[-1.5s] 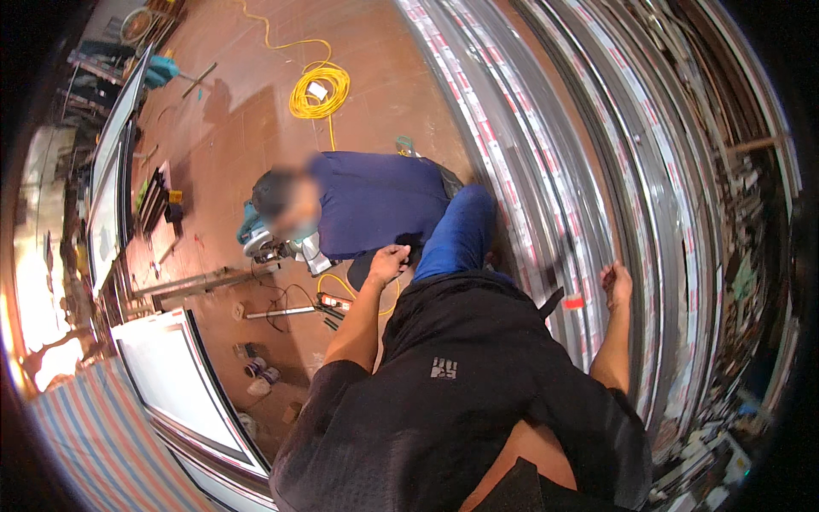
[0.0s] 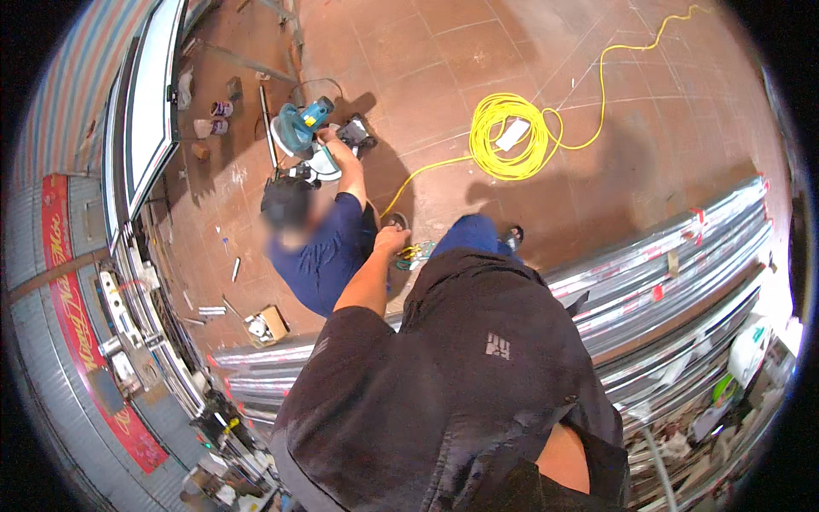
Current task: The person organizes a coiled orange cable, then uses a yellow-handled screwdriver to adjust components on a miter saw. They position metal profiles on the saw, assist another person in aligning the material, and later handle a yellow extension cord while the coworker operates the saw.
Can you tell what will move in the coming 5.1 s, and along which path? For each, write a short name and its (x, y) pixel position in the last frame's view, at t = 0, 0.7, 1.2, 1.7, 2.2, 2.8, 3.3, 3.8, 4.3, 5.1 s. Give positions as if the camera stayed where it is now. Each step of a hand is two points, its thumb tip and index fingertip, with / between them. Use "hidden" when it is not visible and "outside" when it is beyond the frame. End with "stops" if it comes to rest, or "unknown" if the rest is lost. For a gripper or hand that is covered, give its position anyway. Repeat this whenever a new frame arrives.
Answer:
left hand: (413, 229)/(403, 236) (489, 89)/(486, 98) (585, 88)/(576, 96) (569, 20)/(562, 28) outside outside (544, 3)/(540, 12) (519, 9)/(523, 19) (466, 32)/(470, 43) (460, 85)/(456, 87)
right hand: (578, 329)/(569, 332) (666, 173)/(661, 180) (712, 100)/(707, 106) (673, 37)/(671, 44) outside/(653, 3) outside outside outside outside (535, 47)/(538, 47)

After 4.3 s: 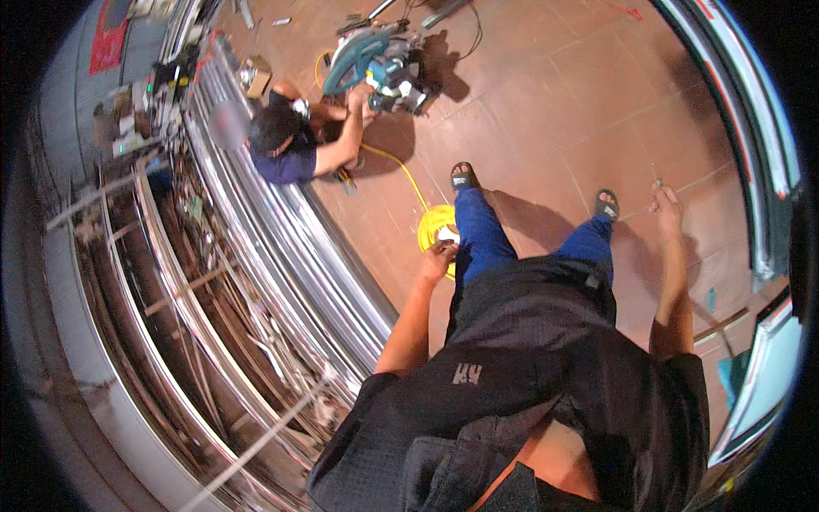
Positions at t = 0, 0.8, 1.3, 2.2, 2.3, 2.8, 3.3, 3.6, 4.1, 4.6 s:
left hand: (455, 244)/(454, 242) (434, 221)/(432, 216) (433, 225)/(432, 219) (368, 99)/(382, 87) (354, 108)/(361, 97) (427, 236)/(428, 226) (446, 226)/(444, 222) (450, 219)/(445, 218) (441, 204)/(437, 204) (429, 194)/(426, 193)
right hand: (658, 187)/(654, 187) (506, 286)/(511, 288) (505, 300)/(512, 297) (502, 281)/(512, 285) (502, 285)/(512, 291) (505, 301)/(510, 298) (522, 277)/(526, 276) (525, 264)/(529, 266) (502, 258)/(507, 259) (567, 271)/(566, 269)

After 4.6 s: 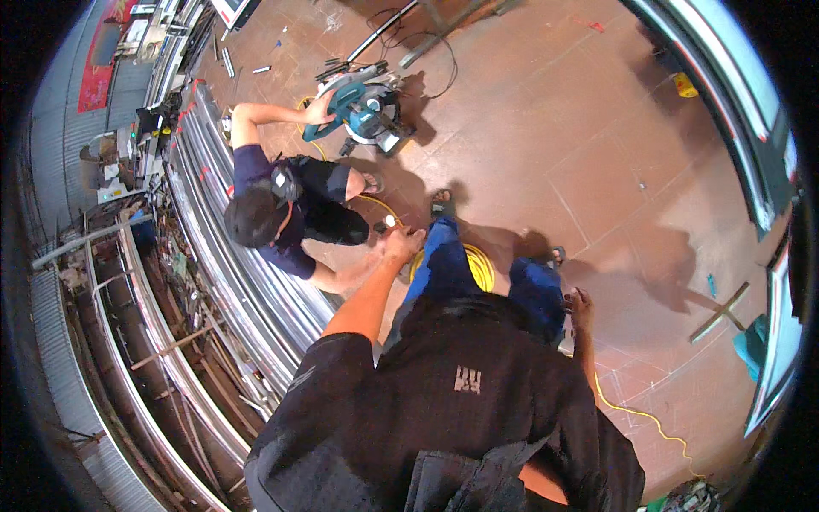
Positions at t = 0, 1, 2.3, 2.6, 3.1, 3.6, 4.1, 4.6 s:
left hand: (425, 232)/(421, 232) (565, 207)/(557, 202) (595, 287)/(585, 281) (597, 285)/(589, 275) (527, 310)/(520, 309) (508, 320)/(502, 318) (516, 308)/(513, 306) (515, 298)/(510, 293)
right hand: (574, 292)/(571, 291) (648, 345)/(645, 343) (698, 319)/(692, 317) (694, 325)/(689, 325) (691, 319)/(686, 324) (655, 323)/(653, 327) (662, 322)/(659, 324) (665, 325)/(657, 322)

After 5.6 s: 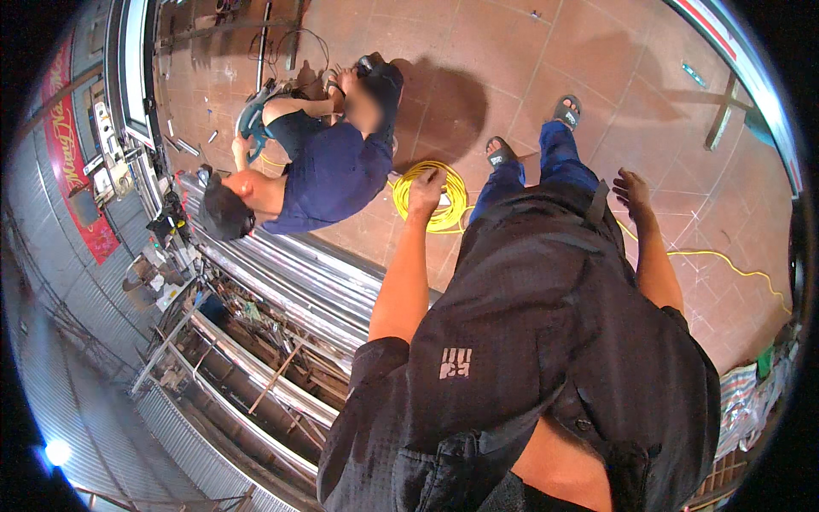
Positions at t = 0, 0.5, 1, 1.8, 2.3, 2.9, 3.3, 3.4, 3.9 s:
left hand: (445, 173)/(444, 174) (493, 150)/(487, 151) (491, 150)/(485, 150) (512, 135)/(502, 132) (483, 152)/(477, 148) (466, 212)/(464, 209) (594, 159)/(592, 149) (638, 181)/(633, 171) (663, 172)/(650, 166)
right hand: (622, 168)/(619, 171) (649, 125)/(646, 129) (644, 119)/(641, 121) (647, 117)/(642, 121) (632, 150)/(631, 143) (633, 202)/(628, 201) (664, 271)/(663, 264) (667, 285)/(666, 281) (683, 291)/(678, 289)

